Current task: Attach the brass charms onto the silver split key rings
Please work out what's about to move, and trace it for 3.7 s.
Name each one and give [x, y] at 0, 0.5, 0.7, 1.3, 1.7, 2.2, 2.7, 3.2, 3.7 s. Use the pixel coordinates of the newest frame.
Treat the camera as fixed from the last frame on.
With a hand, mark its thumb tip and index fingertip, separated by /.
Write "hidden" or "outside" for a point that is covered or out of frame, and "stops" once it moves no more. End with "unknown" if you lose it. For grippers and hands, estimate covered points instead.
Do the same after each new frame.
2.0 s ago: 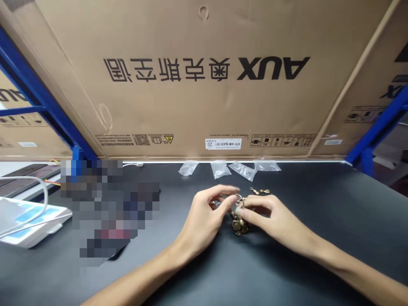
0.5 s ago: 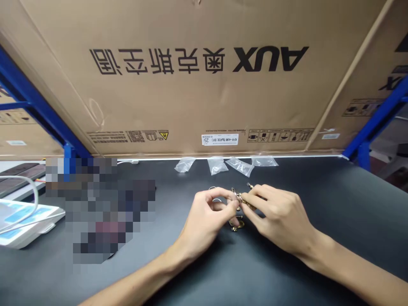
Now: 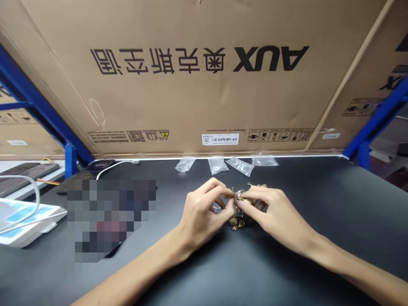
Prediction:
silver split key ring: [238, 196] [239, 199] [239, 197] [234, 200] [234, 198] [216, 194] [204, 191] [198, 193] [198, 193]
round brass charm: hidden hidden hidden [233, 220] [235, 220] [247, 217] [257, 215] stops
left hand: [230, 200]/[235, 201] [233, 203]/[236, 204] [227, 202]/[232, 201] [232, 193]/[234, 198] [228, 197]/[243, 195] unknown
right hand: [240, 200]/[239, 214] [239, 208]/[240, 221] [244, 202]/[245, 218] [239, 204]/[240, 220] [239, 204]/[241, 223] [252, 205]/[255, 212] [252, 206]/[249, 204] [270, 161]/[274, 178] [262, 166]/[263, 180]

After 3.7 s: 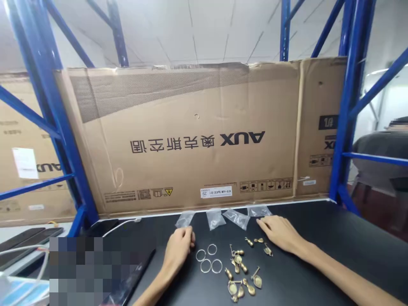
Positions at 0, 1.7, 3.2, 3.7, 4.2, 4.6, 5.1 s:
silver split key ring: [201, 255] [200, 259] [230, 253] [231, 254] [238, 263] [240, 267] [228, 250]
round brass charm: [257, 281] [257, 281] [257, 281] [259, 276] [240, 259] [240, 267] [228, 256]
right hand: [261, 218]/[267, 233] [266, 220]/[275, 233] [251, 263]/[246, 260] [261, 272]/[264, 281] [248, 260]/[247, 265] [250, 274]/[244, 275] [267, 233]/[266, 236]

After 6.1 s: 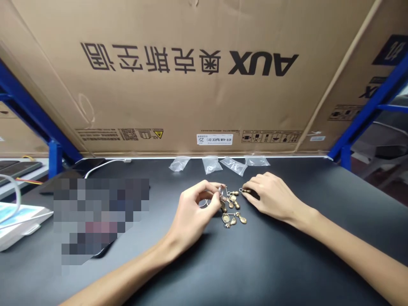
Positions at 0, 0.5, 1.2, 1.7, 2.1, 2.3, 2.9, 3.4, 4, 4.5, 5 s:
silver split key ring: [221, 191] [224, 194] [228, 200] [218, 189] [221, 190] [221, 189] [232, 202] [231, 198] [230, 201] [229, 201] [234, 195]
brass peanut charm: [245, 190] [235, 192] [230, 201] [221, 197] [222, 198] [222, 198] hidden hidden hidden hidden hidden
small brass gourd charm: [255, 184] [255, 184] [255, 184] [255, 184] [255, 184] [253, 183] [234, 201] [234, 202] [231, 205] hidden hidden
left hand: [222, 193]/[220, 200] [222, 201]/[224, 205] [226, 204]/[229, 211] [219, 190]/[218, 197] [220, 191]/[219, 198] [220, 192]/[219, 199] [231, 208]/[234, 212] [229, 200]/[236, 193] [225, 201]/[227, 204] [224, 197]/[219, 210] [218, 188]/[225, 187]
right hand: [246, 192]/[244, 191] [242, 192]/[240, 195] [240, 208]/[230, 208] [261, 176]/[258, 177] [258, 182]/[254, 186] [256, 181]/[254, 183] [242, 201]/[239, 204] [245, 202]/[241, 202] [245, 206]/[240, 209] [244, 209]/[237, 211] [241, 194]/[240, 202]

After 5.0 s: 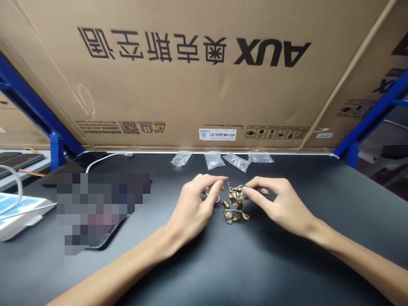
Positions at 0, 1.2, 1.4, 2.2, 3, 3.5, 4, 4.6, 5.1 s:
silver split key ring: [238, 191] [232, 193] [233, 193] [232, 193] [224, 189] [225, 190] [225, 190] [226, 192] [227, 194]
left hand: [221, 184]/[228, 183] [227, 195]/[225, 203] [230, 198]/[234, 200] [231, 201]/[233, 204] [223, 197]/[223, 198] [226, 198]/[225, 199] [225, 198]/[225, 199] [226, 201]/[228, 202] [227, 203]/[229, 203]
right hand: [245, 190]/[244, 199] [239, 196]/[235, 198] [242, 193]/[239, 197] [241, 195]/[238, 189] [243, 199]/[243, 201] [242, 202]/[235, 203] [242, 206]/[244, 206] [240, 197]/[244, 205] [239, 202]/[238, 203]

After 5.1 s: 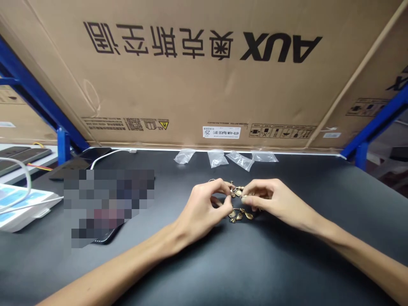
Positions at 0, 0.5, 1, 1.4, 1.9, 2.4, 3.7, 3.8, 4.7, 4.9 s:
silver split key ring: [231, 192] [236, 199] [236, 199] [238, 199] [234, 194] [221, 179] [235, 197] stops
left hand: [231, 201]/[233, 202] [239, 206]/[238, 209] [237, 203]/[236, 208] [237, 206]/[235, 211] [234, 198]/[232, 200] [225, 181]/[220, 185] [235, 203]/[237, 207] stops
right hand: [243, 200]/[242, 202] [243, 196]/[242, 201] [240, 203]/[244, 214] [241, 200]/[246, 209] [241, 203]/[236, 202] [240, 209]/[230, 206] [244, 196]/[238, 198] [243, 197]/[238, 200] [245, 203]/[238, 201] [247, 205]/[238, 202]

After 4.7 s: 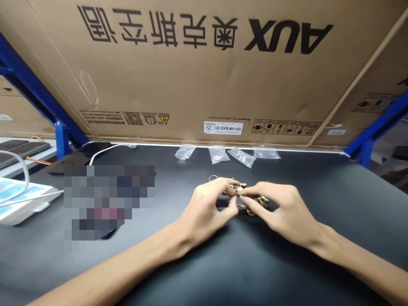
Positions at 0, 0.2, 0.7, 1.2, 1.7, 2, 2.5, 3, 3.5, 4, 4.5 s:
silver split key ring: [237, 194] [237, 195] [235, 190] [225, 178] [227, 179] [229, 181] [236, 193] [237, 192] [234, 192] [234, 191] [238, 187]
round brass coin charm: [233, 208] [233, 208] [233, 208] [233, 208] [231, 208] [244, 195] [242, 197] [238, 199] [237, 197] [236, 195] [235, 193]
left hand: [235, 199]/[238, 202] [234, 199]/[237, 203] [236, 197]/[238, 200] [228, 180]/[227, 185] [229, 179]/[229, 184] [230, 180]/[229, 186] [235, 198]/[236, 205] [235, 193]/[241, 193] [229, 189]/[232, 191] [230, 186]/[231, 194] [236, 186]/[238, 192]
right hand: [247, 200]/[240, 197] [249, 202]/[239, 199] [250, 202]/[242, 196] [239, 205]/[235, 203] [238, 205]/[235, 206] [245, 193]/[241, 195] [247, 195]/[241, 195] [248, 198]/[244, 196] [250, 199]/[245, 199] [250, 202]/[242, 203] [246, 197]/[246, 190]

